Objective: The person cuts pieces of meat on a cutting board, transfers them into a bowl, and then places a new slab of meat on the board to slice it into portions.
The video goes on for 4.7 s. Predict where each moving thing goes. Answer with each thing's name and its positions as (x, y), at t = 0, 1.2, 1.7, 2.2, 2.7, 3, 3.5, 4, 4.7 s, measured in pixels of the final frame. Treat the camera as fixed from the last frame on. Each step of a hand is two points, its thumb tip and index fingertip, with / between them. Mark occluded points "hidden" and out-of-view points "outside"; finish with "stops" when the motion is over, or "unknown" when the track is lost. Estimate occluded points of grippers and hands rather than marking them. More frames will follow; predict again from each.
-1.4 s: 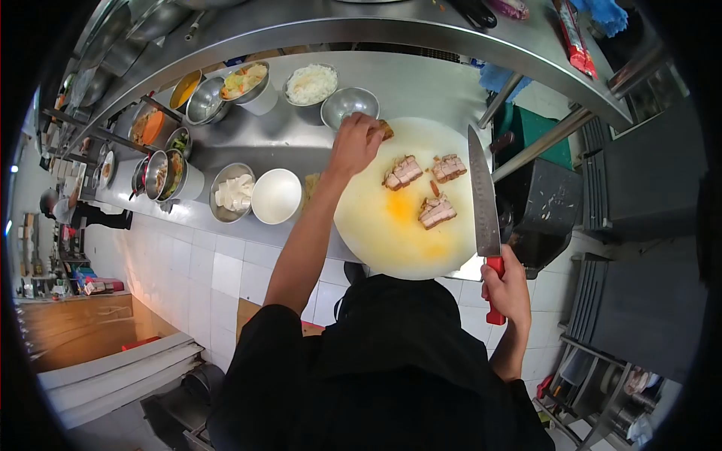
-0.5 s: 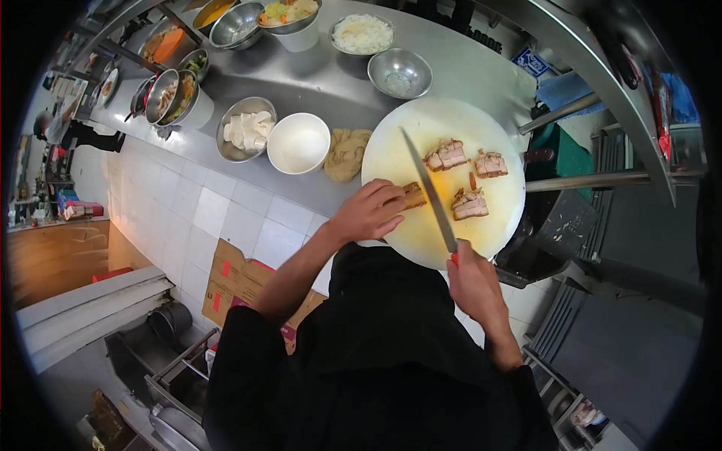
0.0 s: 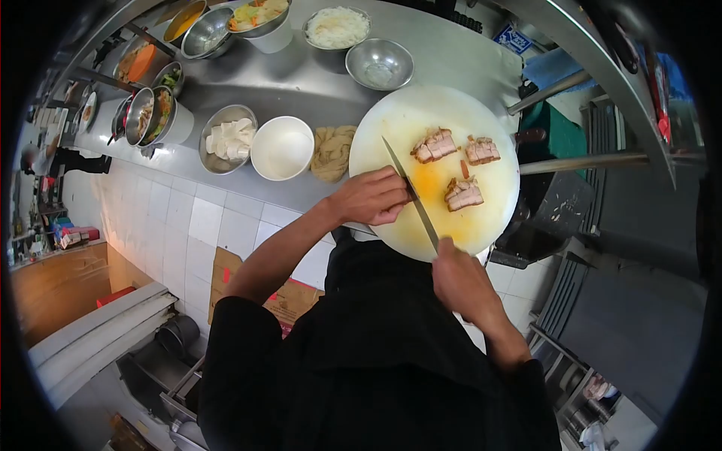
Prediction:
red-handled chef's knife: (421, 210) (405, 199) (403, 207) (397, 200) (410, 195) (489, 183) (510, 163) (459, 115) (423, 112)
left hand: (397, 204)/(406, 199) (387, 206)/(394, 203) (382, 209)/(387, 203) (381, 206)/(387, 204) (379, 213)/(383, 208) (350, 184)/(344, 161) (339, 207)/(331, 188) (336, 237)/(337, 220) (379, 231)/(372, 211)
right hand: (443, 267)/(446, 257) (424, 250)/(427, 239) (423, 260)/(431, 254) (419, 251)/(422, 241) (420, 239)/(429, 233) (489, 232)/(486, 206) (516, 206)/(513, 175) (502, 151)/(498, 118) (483, 121)/(482, 110)

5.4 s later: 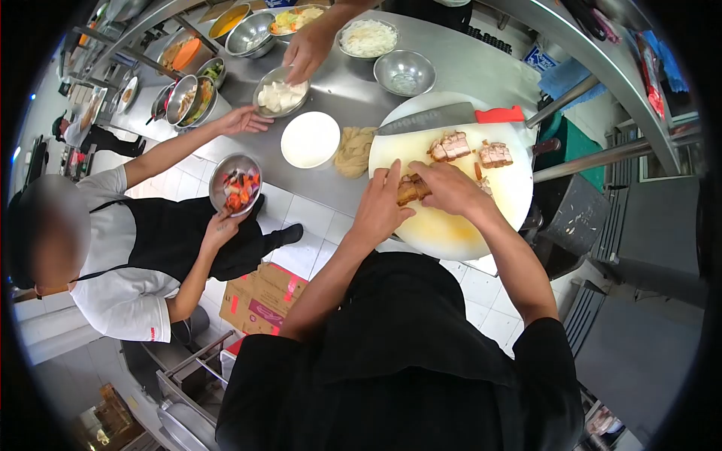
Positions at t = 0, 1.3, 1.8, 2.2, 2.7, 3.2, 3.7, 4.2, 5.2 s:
browned pork belly portion: (412, 187) (449, 147) (476, 188) (481, 193) (488, 185) (500, 141) (499, 147) (503, 138) (316, 144)
sliced pork belly portion: (449, 147) hidden (476, 196) (481, 201) (491, 174) (499, 149) (499, 154) (502, 146) hidden
sliced pork belly portion: (483, 188) (483, 188) (481, 198) (480, 206) (484, 195) (496, 152) (497, 159) (499, 149) hidden
left hand: (412, 207)/(405, 171) (446, 165)/(443, 130) (474, 206)/(468, 173) (470, 215)/(470, 178) (476, 206)/(478, 170) (495, 164)/(485, 126) (492, 169)/(486, 129) (489, 160)/(487, 122) (309, 162)/(290, 133)
right hand: (426, 201)/(418, 173) (461, 156)/(449, 132) (488, 202)/(481, 167) (491, 211)/(488, 162) (493, 202)/(495, 161) (509, 159)/(505, 118) (507, 168)/(507, 124) (510, 157)/(514, 119) (325, 155)/(317, 126)

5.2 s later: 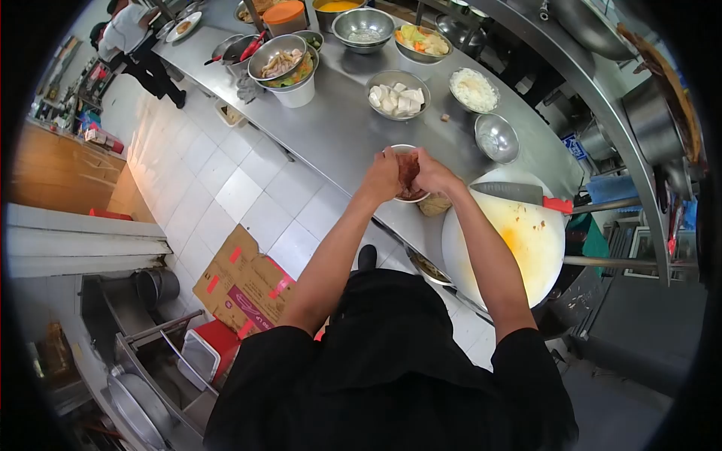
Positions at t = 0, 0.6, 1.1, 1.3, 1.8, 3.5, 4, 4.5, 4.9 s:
browned pork belly portion: (407, 171) (401, 181) (340, 110) stops
white paper bowl: hidden hidden hidden hidden hidden hidden hidden (354, 140) (409, 147)
left hand: (399, 186)/(387, 149) (391, 173)/(386, 145) (383, 174)/(387, 150) (368, 183)/(365, 159) (294, 151)/(291, 137) unknown
right hand: (414, 186)/(412, 154) (417, 167)/(411, 155) (436, 112)/(433, 112) (432, 123)/(430, 117) (419, 147)/(421, 136) unknown

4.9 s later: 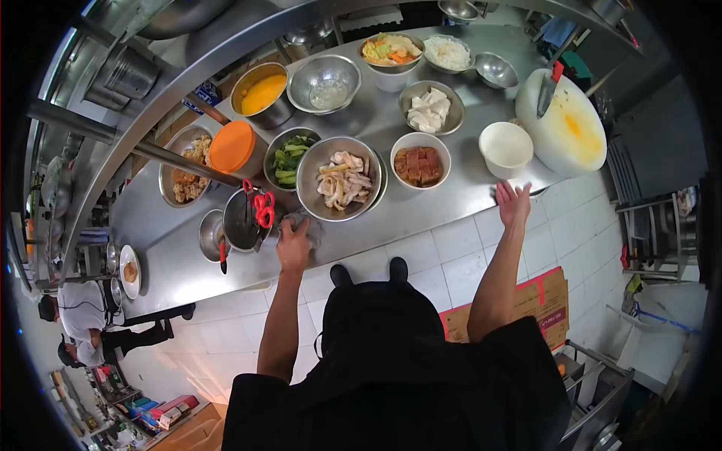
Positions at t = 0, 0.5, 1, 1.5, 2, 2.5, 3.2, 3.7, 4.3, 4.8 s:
red-handled chef's knife: (548, 89) (548, 89) (548, 89) (548, 89) (548, 89) (548, 89) (542, 93) (572, 80) (609, 121) (581, 133)
browned pork belly slab: (184, 174) (184, 174) (185, 165) (151, 202) (554, 152) (571, 124) (569, 125) (569, 125) (564, 122) (562, 123)
left hand: (302, 237)/(305, 219) (292, 260)/(291, 238) (198, 177)/(186, 150) (163, 203)/(132, 207) (556, 176)/(556, 115) (560, 119)/(587, 104) (569, 145)/(563, 129) (592, 169)/(586, 153) (575, 122)/(566, 111) (564, 139)/(561, 102)
right hand: (533, 181)/(515, 177) (500, 233)/(499, 242) (431, 312)/(446, 304) (462, 333)/(466, 328) (532, 299)/(539, 296) (614, 208)/(620, 204) (557, 81)/(550, 75) (591, 95)/(588, 84) (616, 145)/(611, 139) (600, 158)/(594, 153)

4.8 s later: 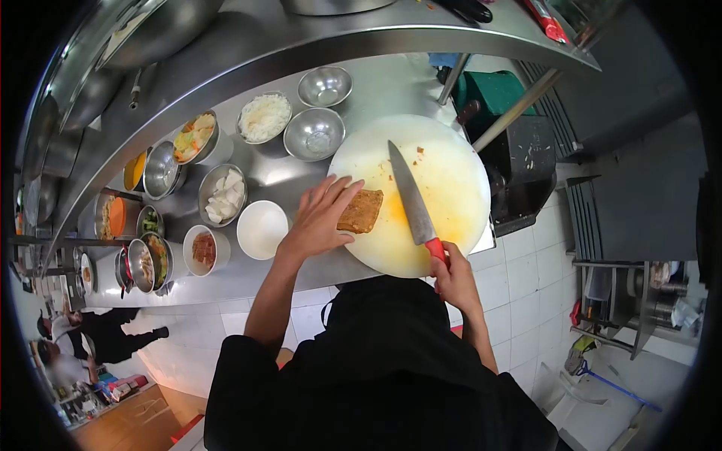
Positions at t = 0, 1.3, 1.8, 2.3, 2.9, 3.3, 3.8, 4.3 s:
red-handled chef's knife: (419, 216) (478, 218) (492, 232) (469, 215) (471, 203) (456, 191) (434, 160) (453, 201)
browned pork belly slab: (359, 211) (378, 203) (373, 205) (376, 205) (381, 201) stops
left hand: (351, 237)/(355, 182) (389, 230)/(367, 180) (369, 229)/(351, 206) (373, 239)/(356, 195) (335, 253)/(315, 227) (326, 231)/(324, 220) (300, 313)/(293, 301) (305, 327)/(302, 315)
right hand: (439, 259)/(440, 247) (487, 264)/(488, 249) (508, 266)/(504, 257) (485, 257)/(485, 243) (485, 243)/(484, 230) (477, 224)/(476, 211) (463, 188)/(468, 172) (472, 221)/(475, 203)

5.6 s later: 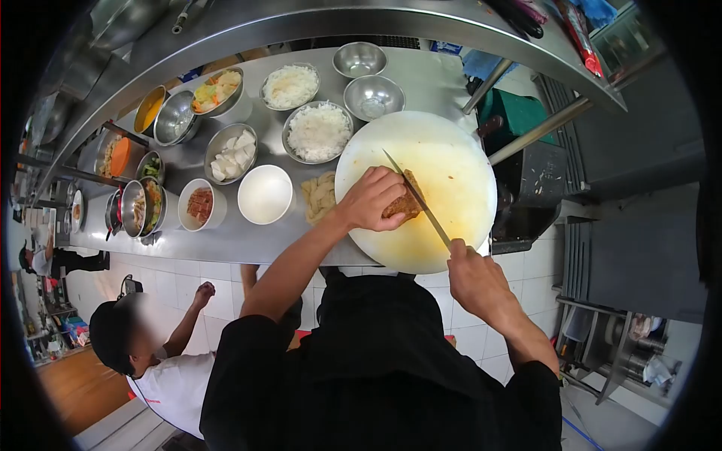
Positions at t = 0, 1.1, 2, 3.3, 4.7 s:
red-handled chef's knife: (431, 218) (417, 201) (446, 201) (397, 193) (404, 213)
left hand: (399, 215)/(401, 193) (397, 220)/(402, 195) (380, 222)/(378, 196) (388, 225)/(394, 198) (378, 215)/(385, 203)
right hand: (458, 265)/(463, 258) (433, 237)/(442, 233) (448, 234)/(457, 228) (416, 237)/(426, 233) (429, 256)/(431, 246)

